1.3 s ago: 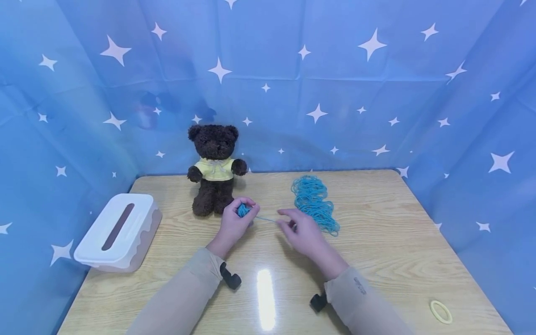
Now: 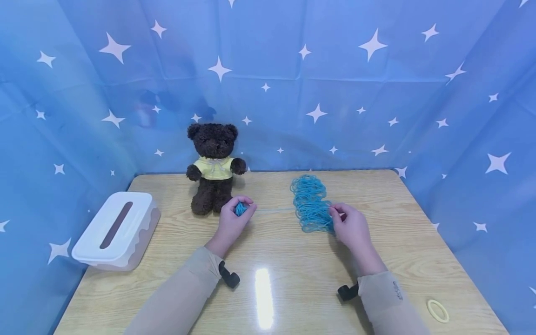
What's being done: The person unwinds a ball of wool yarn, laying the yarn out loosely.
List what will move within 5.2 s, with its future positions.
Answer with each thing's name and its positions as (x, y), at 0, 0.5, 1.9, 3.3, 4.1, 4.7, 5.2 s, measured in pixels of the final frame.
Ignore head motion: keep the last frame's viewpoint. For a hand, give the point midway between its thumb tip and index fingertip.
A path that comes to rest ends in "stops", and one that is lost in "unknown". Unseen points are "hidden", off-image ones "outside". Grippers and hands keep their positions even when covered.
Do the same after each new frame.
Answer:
right hand: (337, 208) (341, 219) (289, 207) (298, 208) (282, 207) (323, 193) (336, 204)

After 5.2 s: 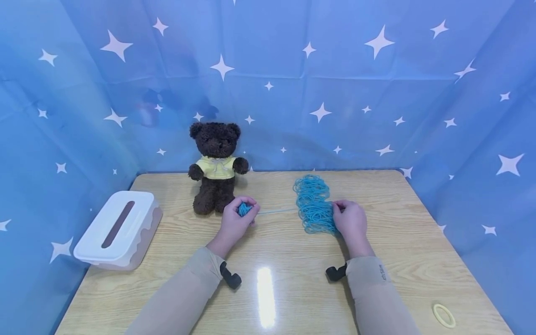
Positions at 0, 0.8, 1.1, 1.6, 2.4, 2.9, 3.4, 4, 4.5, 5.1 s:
right hand: (340, 205) (268, 216) (279, 209) (316, 192) (339, 199) (325, 190) (270, 214) (308, 191) (337, 192) (315, 189)

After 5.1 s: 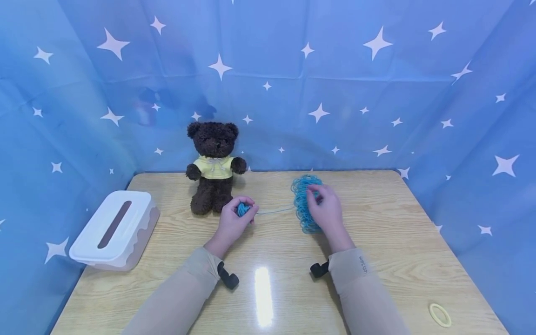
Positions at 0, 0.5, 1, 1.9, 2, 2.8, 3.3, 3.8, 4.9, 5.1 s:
right hand: (313, 190) (268, 217) (306, 192) (333, 193) (326, 189) (275, 215) (316, 191) (339, 195) (290, 201) (308, 189)

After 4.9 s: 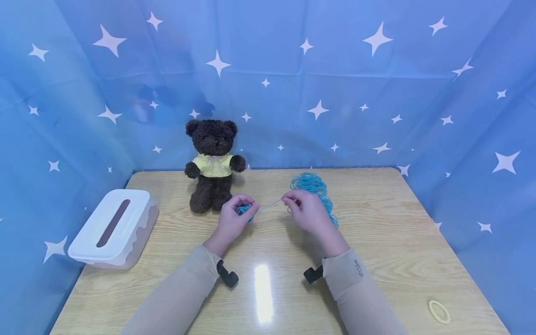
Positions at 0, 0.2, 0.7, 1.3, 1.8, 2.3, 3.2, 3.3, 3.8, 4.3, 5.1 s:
right hand: (290, 199) (308, 187) (335, 186) (335, 191) (279, 205) (281, 204) (332, 185) (334, 187) (309, 190) (277, 211) (313, 186)

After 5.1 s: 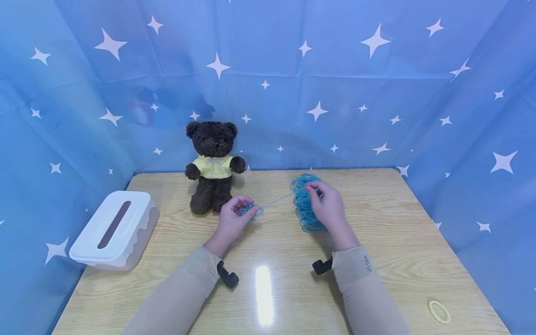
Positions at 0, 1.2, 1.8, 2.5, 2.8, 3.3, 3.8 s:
right hand: (312, 187) (325, 190) (274, 213) (304, 189) (321, 184) (339, 187) (328, 192)

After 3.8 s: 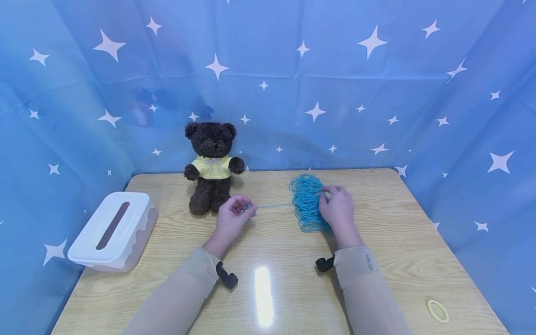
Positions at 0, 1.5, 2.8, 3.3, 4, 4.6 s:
right hand: (326, 192) (319, 182) (288, 219) (308, 195) (316, 190) (275, 212)

